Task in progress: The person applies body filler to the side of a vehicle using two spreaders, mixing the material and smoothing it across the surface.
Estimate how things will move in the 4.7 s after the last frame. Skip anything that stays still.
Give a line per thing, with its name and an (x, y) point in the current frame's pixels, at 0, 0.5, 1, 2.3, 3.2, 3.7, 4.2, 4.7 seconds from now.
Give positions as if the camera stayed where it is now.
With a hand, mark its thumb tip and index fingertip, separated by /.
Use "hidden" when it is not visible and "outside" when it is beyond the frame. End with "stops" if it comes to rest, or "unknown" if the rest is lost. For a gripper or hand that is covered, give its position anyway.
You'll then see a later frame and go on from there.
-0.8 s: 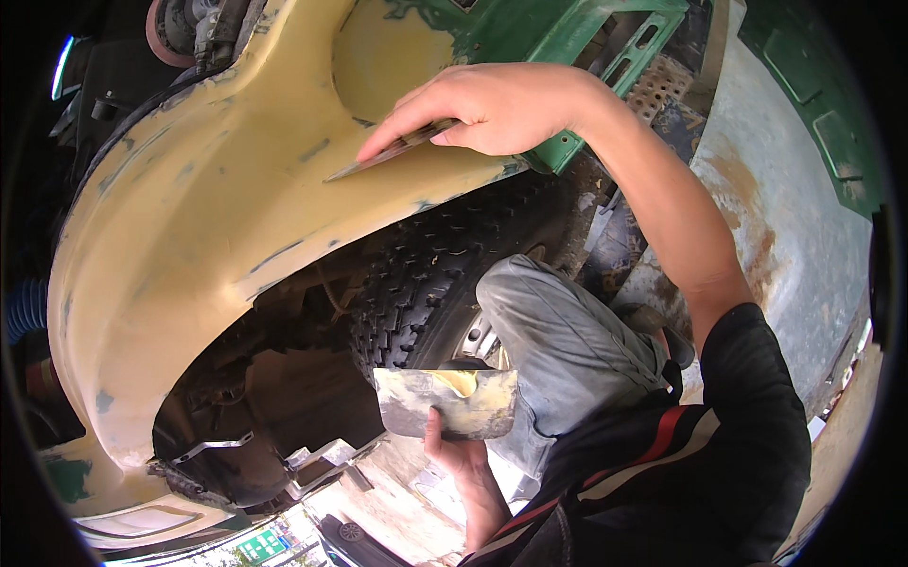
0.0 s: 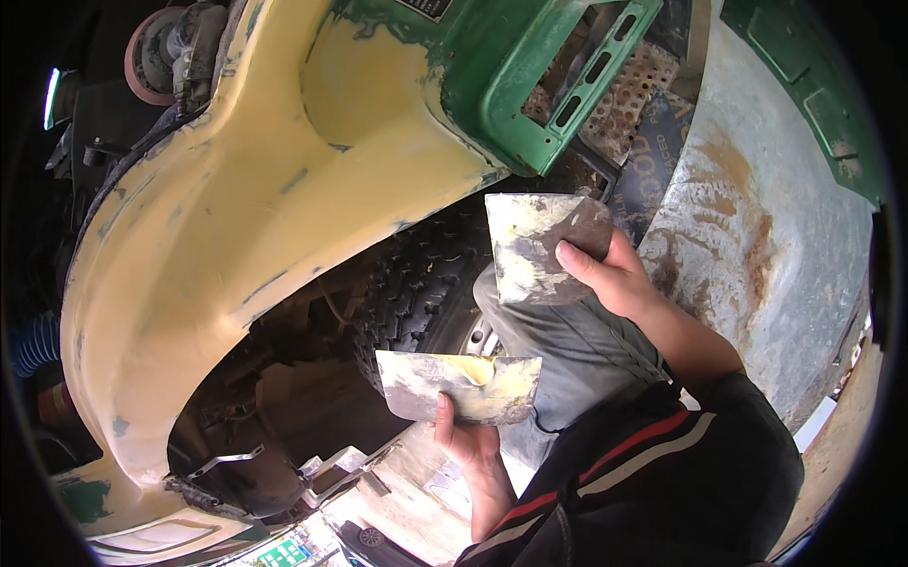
filler-stained metal spreader: (458, 387) (499, 365) (482, 367) (435, 407) outside outside outside outside
filler-stained metal spreader: (546, 248) (558, 231) (577, 221) (461, 354) (387, 473) outside outside hidden
left hand: (440, 399)/(433, 372) (475, 373)/(456, 347) (462, 379)/(445, 351) (421, 430)/(418, 409) outside outside outside outside
right hand: (561, 247)/(537, 229) (588, 231)/(565, 210) (596, 244)/(582, 204) (470, 365)/(458, 356) (386, 484)/(375, 454) outside/(180, 559) unknown

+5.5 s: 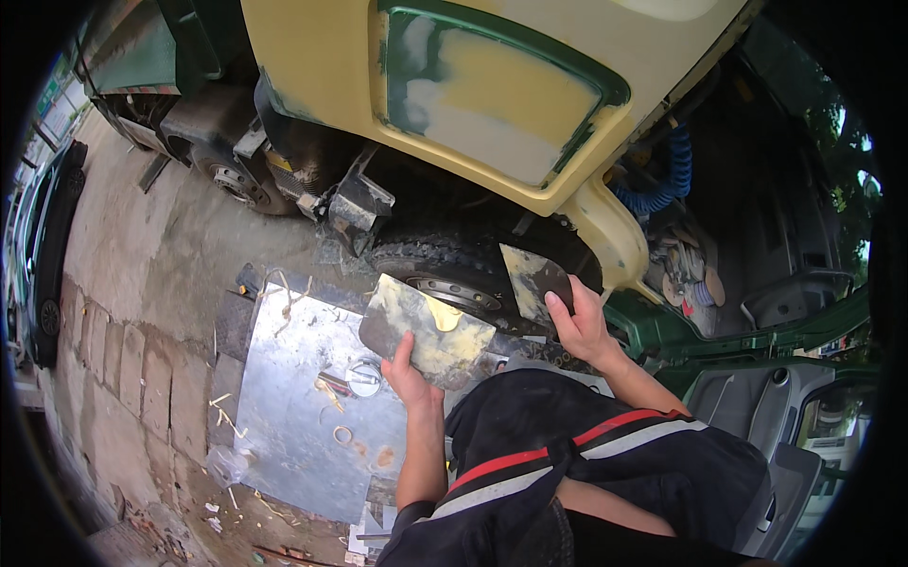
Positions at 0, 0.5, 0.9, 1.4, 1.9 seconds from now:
filler-stained metal spreader: (426, 332) (387, 319) (420, 328) (480, 287) (402, 323)
filler-stained metal spreader: (538, 285) (520, 287) (496, 290) (535, 248) outside
left hand: (408, 334)/(399, 320) (386, 334)/(369, 320) (427, 327)/(406, 318) (480, 308)/(474, 288) (399, 328)/(394, 320)
right hand: (550, 295)/(551, 284) (535, 281)/(525, 258) (514, 284)/(502, 261) (538, 241)/(521, 219) (557, 23)/(507, 6)

